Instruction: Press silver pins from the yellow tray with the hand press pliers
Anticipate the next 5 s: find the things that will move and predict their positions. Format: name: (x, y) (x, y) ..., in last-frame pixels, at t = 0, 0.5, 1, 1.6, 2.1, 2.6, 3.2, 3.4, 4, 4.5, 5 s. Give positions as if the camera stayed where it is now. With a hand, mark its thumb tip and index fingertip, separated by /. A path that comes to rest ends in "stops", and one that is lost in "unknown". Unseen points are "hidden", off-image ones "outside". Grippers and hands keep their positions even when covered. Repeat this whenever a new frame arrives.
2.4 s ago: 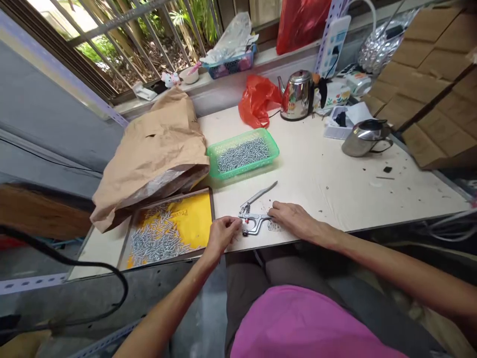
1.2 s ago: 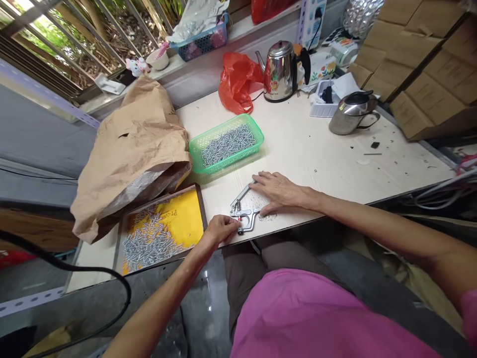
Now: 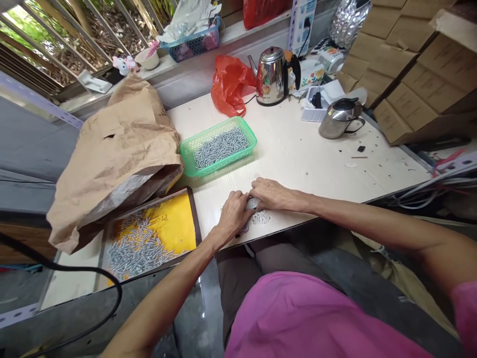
silver hand press pliers: (251, 206) (249, 203) (231, 219) (240, 222) (240, 222) (240, 222) (241, 217) (242, 217) (242, 217) (242, 218) (250, 209)
left hand: (252, 209)/(250, 202) (251, 210)/(254, 202) (265, 226)/(267, 213) (138, 224)/(141, 223) (164, 237)/(169, 230) (169, 223)/(168, 228) (221, 223)/(221, 228) (234, 224)/(231, 229) (236, 228)/(233, 236) (238, 229)/(234, 238) (253, 221)/(247, 200)
right hand: (258, 207)/(256, 199) (256, 210)/(257, 198) (237, 201)/(237, 203) (212, 168)/(214, 169) (239, 175)/(237, 168) (253, 196)/(252, 196) (260, 214)/(261, 216) (261, 214)/(263, 216) (261, 213)/(263, 217) (260, 218)/(245, 191) (261, 214)/(253, 198)

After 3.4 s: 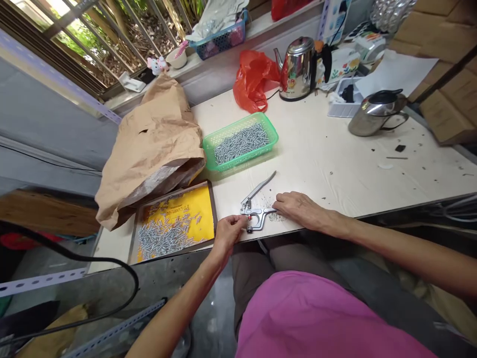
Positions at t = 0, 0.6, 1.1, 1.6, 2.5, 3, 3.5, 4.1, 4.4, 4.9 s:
silver hand press pliers: (259, 211) (260, 211) (259, 212) (267, 204) (256, 198) (255, 197) (257, 210) stops
small silver pin: hidden hidden hidden hidden hidden hidden hidden (197, 216) (191, 221) (189, 230)
left hand: (251, 217)/(248, 222) (253, 221)/(250, 228) (255, 222)/(250, 230) (270, 216)/(265, 195) (274, 209)/(277, 198) (268, 236)/(272, 229) (198, 221)/(199, 223) (199, 214)/(199, 214) (199, 225)/(199, 221) (190, 232)/(193, 233)
right hand: (278, 210)/(280, 212) (279, 208)/(281, 213) (277, 214)/(263, 186) (279, 210)/(272, 193) (273, 184)/(273, 184) (249, 221)/(254, 219) (226, 159)/(224, 158) (222, 206)/(218, 209) (189, 220)/(191, 221) (187, 226)/(191, 228)

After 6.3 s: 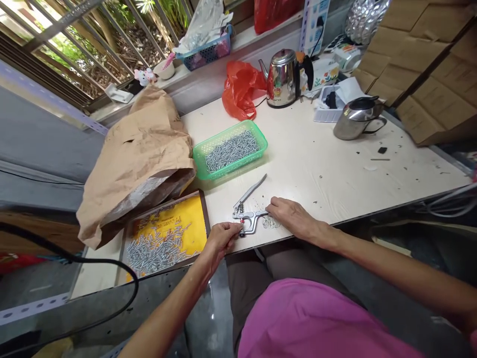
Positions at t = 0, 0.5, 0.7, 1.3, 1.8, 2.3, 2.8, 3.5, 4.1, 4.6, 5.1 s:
silver hand press pliers: (251, 214) (251, 215) (251, 215) (261, 211) (260, 208) (248, 216) (248, 213) (246, 218) (251, 217) stops
left hand: (246, 224)/(240, 231) (248, 227)/(241, 233) (249, 228)/(243, 235) (262, 221)/(260, 198) (262, 208)/(259, 207) (282, 229)/(282, 215) (189, 235)/(192, 231) (209, 227)/(208, 229) (242, 226)/(236, 225) (245, 225)/(241, 229) (249, 230)/(244, 236)
right hand: (274, 211)/(274, 216) (267, 220)/(255, 191) (267, 219)/(253, 192) (269, 220)/(262, 202) (262, 207)/(265, 203) (260, 185)/(261, 185) (241, 230)/(248, 234) (253, 212)/(250, 208) (269, 221)/(267, 219) (269, 219)/(267, 219) (273, 216)/(268, 219)

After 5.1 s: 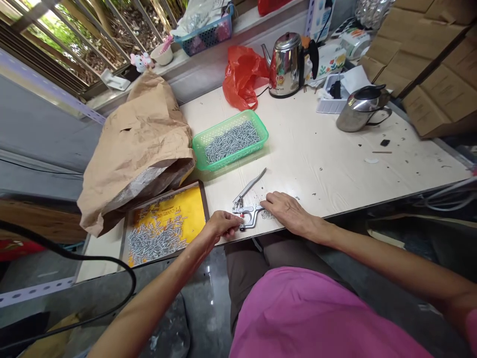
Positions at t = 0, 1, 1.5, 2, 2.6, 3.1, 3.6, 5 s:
silver hand press pliers: (250, 209) (250, 209) (258, 202) (245, 203) (239, 217) (239, 217) (247, 212) (249, 210)
left hand: (247, 221)/(242, 226) (247, 221)/(241, 228) (261, 207)/(259, 203) (265, 213)/(268, 201) (235, 243)/(239, 237) (183, 222)/(187, 225) (243, 219)/(239, 227) (243, 220)/(238, 228)
right hand: (271, 208)/(266, 210) (268, 209)/(262, 193) (264, 203)/(266, 198) (263, 188)/(264, 188) (237, 226)/(243, 227) (227, 166)/(222, 161) (273, 209)/(273, 212) (265, 210)/(261, 194)

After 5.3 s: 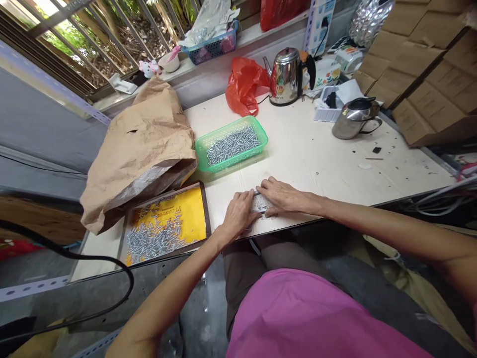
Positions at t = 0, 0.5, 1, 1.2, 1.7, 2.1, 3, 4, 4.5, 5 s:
silver hand press pliers: (258, 204) (256, 199) (242, 209) (240, 209) (239, 218) (239, 212) (250, 210) (259, 203) (261, 202) (247, 211)
left hand: (259, 212)/(257, 192) (257, 201)/(257, 200) (267, 217)/(272, 210) (271, 229)/(277, 223) (173, 217)/(179, 216) (192, 212)/(195, 215) (244, 221)/(240, 229) (262, 212)/(260, 191) (261, 206)/(261, 202) (281, 225)/(280, 210)
right hand: (266, 215)/(259, 194) (262, 198)/(264, 195) (259, 180)/(259, 181) (239, 214)/(241, 214) (217, 163)/(214, 163) (252, 210)/(252, 210) (265, 210)/(265, 211) (269, 212)/(264, 194) (265, 203)/(268, 197) (254, 186)/(251, 183)

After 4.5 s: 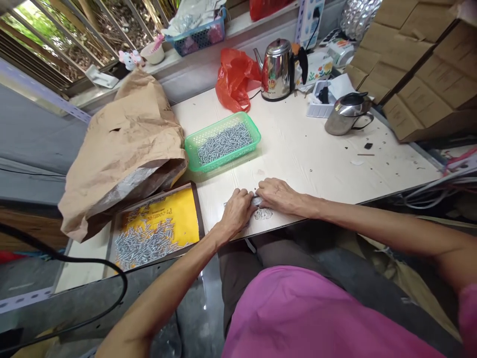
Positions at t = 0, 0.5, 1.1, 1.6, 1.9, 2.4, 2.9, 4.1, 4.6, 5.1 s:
silver hand press pliers: (255, 202) (241, 212) (237, 220) (237, 220) (240, 216) (244, 214) (245, 215) (252, 208) (258, 203) (253, 200)
left hand: (255, 205)/(255, 201) (275, 225)/(274, 210) (172, 223)/(176, 222) (194, 226)/(199, 225) (213, 220)/(212, 217) (236, 222)/(234, 222) (237, 225)/(231, 226) (252, 221)/(251, 202) (260, 212)/(258, 199) (258, 209)/(257, 195)
right hand: (259, 202)/(262, 196) (248, 185)/(244, 182) (208, 176)/(208, 179) (244, 202)/(243, 201) (258, 213)/(256, 215) (261, 215)/(260, 215) (260, 222)/(250, 196) (259, 213)/(251, 197) (265, 206)/(263, 198) (262, 205)/(261, 193)

